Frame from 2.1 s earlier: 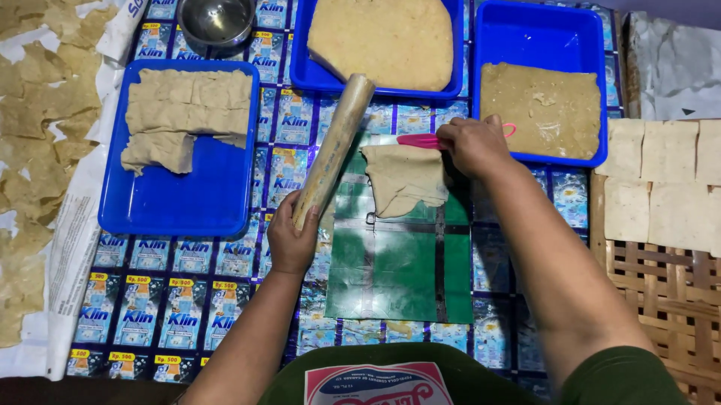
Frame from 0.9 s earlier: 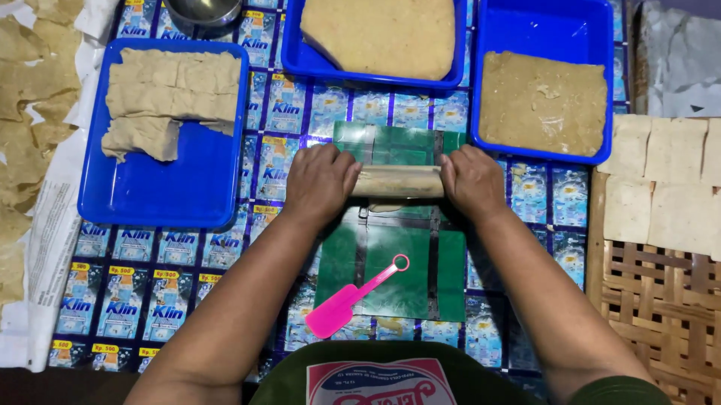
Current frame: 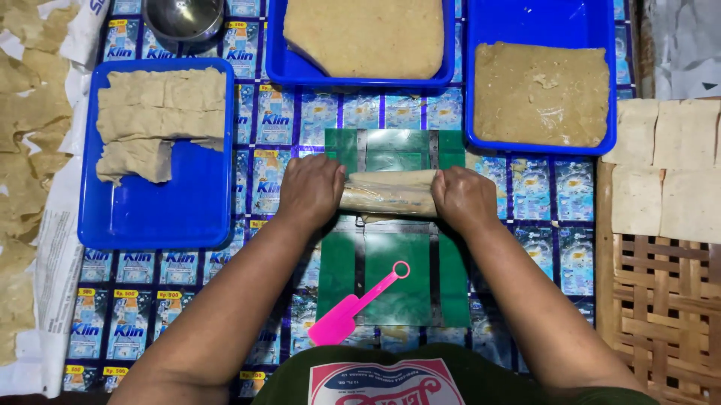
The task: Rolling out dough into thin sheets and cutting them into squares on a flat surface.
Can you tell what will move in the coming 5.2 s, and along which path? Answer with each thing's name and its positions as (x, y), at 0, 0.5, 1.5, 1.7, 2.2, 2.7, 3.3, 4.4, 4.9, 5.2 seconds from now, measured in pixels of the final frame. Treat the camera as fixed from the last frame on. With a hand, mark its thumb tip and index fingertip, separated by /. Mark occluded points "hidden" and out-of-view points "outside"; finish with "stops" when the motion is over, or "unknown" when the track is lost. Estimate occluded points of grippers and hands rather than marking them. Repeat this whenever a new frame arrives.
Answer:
plastic-wrapped rolling pin: (388, 200) (390, 209) (373, 151) (377, 159) (383, 180) (380, 235) (375, 192) (368, 243) (372, 152) (362, 160)
left hand: (345, 170)/(334, 179) (351, 191)/(338, 199) (333, 120)/(329, 138) (342, 141)/(336, 144) (343, 151)/(339, 112) (358, 207)/(352, 178) (347, 164)/(341, 136) (350, 238)/(338, 204) (344, 119)/(333, 89) (341, 163)/(334, 135)
right hand: (438, 174)/(448, 190) (434, 189)/(446, 200) (426, 116)/(435, 130) (432, 141)/(440, 150) (422, 149)/(428, 116) (437, 203)/(444, 171) (425, 144)/(434, 110) (417, 222)/(442, 189) (417, 107)/(426, 73) (404, 166)/(419, 131)

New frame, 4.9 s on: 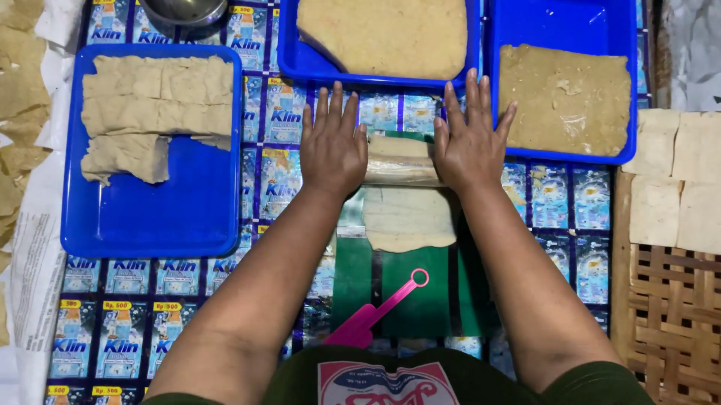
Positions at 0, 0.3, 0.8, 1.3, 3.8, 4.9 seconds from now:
plastic-wrapped rolling pin: (401, 171) (392, 186) (401, 219) (392, 255) (292, 186) (292, 186)
pink plastic spatula: (375, 314) (375, 314) (375, 314) (375, 314) (481, 252) (468, 222)
left hand: (361, 129)/(350, 97) (358, 174)/(351, 145) (364, 173)/(355, 139) (371, 273)/(365, 238) outside (310, 265)/(301, 240)
right hand: (438, 121)/(448, 86) (421, 179)/(437, 145) (439, 171)/(450, 141) (430, 239)/(451, 205) (463, 259)/(478, 253) (458, 218)/(472, 213)

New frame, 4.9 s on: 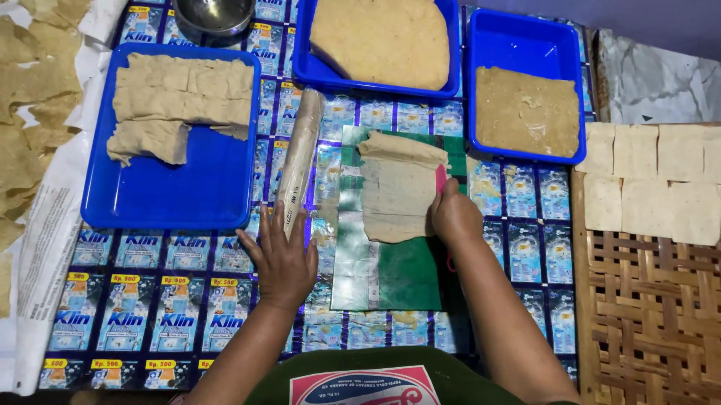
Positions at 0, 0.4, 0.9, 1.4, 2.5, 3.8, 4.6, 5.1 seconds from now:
pink plastic spatula: (445, 208) (501, 206) (495, 182) (433, 178) (384, 271) (433, 267) (426, 158) (491, 250)
small dough offcut: hidden hidden hidden hidden hidden (401, 222) (407, 140) (413, 129)
right hand: (439, 198)/(450, 195) (484, 209)/(487, 206) (476, 185)/(478, 187) (414, 184)/(418, 183) (379, 264)/(391, 257) (426, 256)/(424, 269) (428, 175)/(424, 157) (468, 236)/(479, 239)

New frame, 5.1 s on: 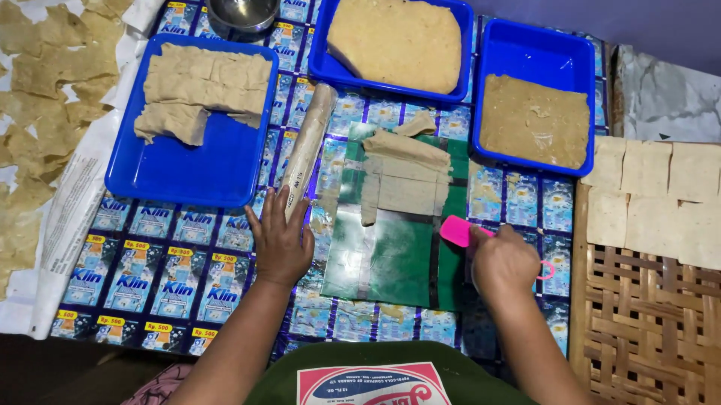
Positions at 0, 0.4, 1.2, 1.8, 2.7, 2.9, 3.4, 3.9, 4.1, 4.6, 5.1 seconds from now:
pink plastic spatula: (490, 246) (486, 198) (465, 215) (457, 231) (406, 229) (430, 239) (443, 252) (450, 238) (453, 231) stops
cut dough rectangle: (407, 196) (407, 196) (407, 196) (407, 196) (414, 194) (415, 194) (399, 194) (445, 204) (491, 223) (580, 265) (589, 263)
left hand: (303, 224)/(306, 200) (303, 224)/(306, 200) (304, 224)/(307, 200) (300, 218)/(298, 199) (383, 170)/(407, 186) (411, 181)/(411, 192) (393, 181)/(394, 180) (448, 185)/(453, 183) (483, 189)/(485, 189) (573, 237)/(573, 234) (593, 236)/(610, 219)
right hand: (467, 230)/(479, 234) (476, 187)/(473, 189) (464, 207)/(465, 212) (455, 224)/(452, 235) (406, 241)/(415, 235) (425, 246)/(435, 246) (433, 257)/(448, 257) (489, 205)/(451, 196) (543, 231)/(516, 223) (610, 294)/(602, 281) (591, 284)/(593, 275)

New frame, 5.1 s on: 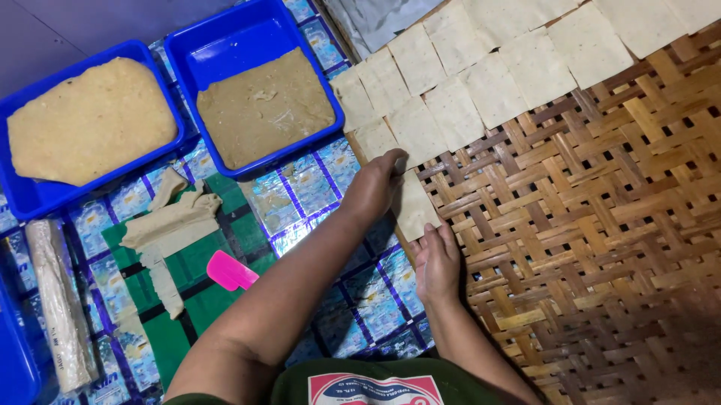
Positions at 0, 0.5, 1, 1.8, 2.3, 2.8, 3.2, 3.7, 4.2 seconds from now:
pink plastic spatula: (250, 282) (250, 282) (250, 282) (252, 319) (206, 257) (227, 171) (200, 193) (206, 197) (200, 205)
rolled dough sheet: (171, 227) (171, 227) (171, 227) (171, 227) (171, 227) (171, 227) (161, 234) stops
small dough offcut: (168, 188) (168, 188) (168, 188) (168, 188) (168, 188) (168, 188) (160, 212) hidden hidden
left hand: (402, 180)/(404, 155) (404, 178)/(402, 176) (381, 196)/(384, 177) (123, 358)/(93, 346) (127, 361)/(103, 348) (135, 362)/(105, 344) (132, 362)/(106, 341) (131, 362)/(104, 342) (121, 339)/(73, 327)
right hand: (427, 225)/(432, 209) (436, 235)/(438, 219) (425, 277)/(420, 265) (269, 315)/(244, 311) (218, 262)/(209, 255) (228, 169)/(239, 166) (212, 188)/(206, 185) (214, 208)/(208, 203) (213, 207)/(208, 209)

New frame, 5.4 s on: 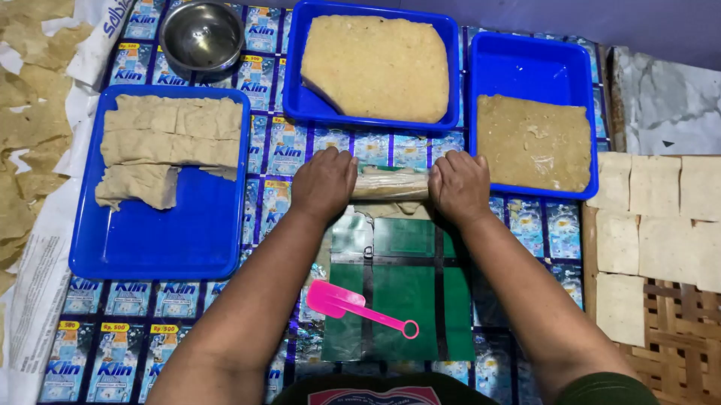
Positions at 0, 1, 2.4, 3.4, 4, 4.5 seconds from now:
plastic-wrapped rolling pin: (392, 185) (395, 210) (398, 217) (391, 246) (392, 183) (387, 195)
left hand: (359, 166)/(346, 170) (359, 174)/(344, 191) (355, 180)/(344, 197) (363, 233)/(354, 202) (362, 198)/(358, 167) (357, 183)/(342, 184)
right hand: (432, 167)/(440, 174) (442, 187)/(446, 197) (445, 194)/(449, 208) (419, 238)/(430, 203) (424, 184)/(442, 177) (420, 173)/(432, 186)

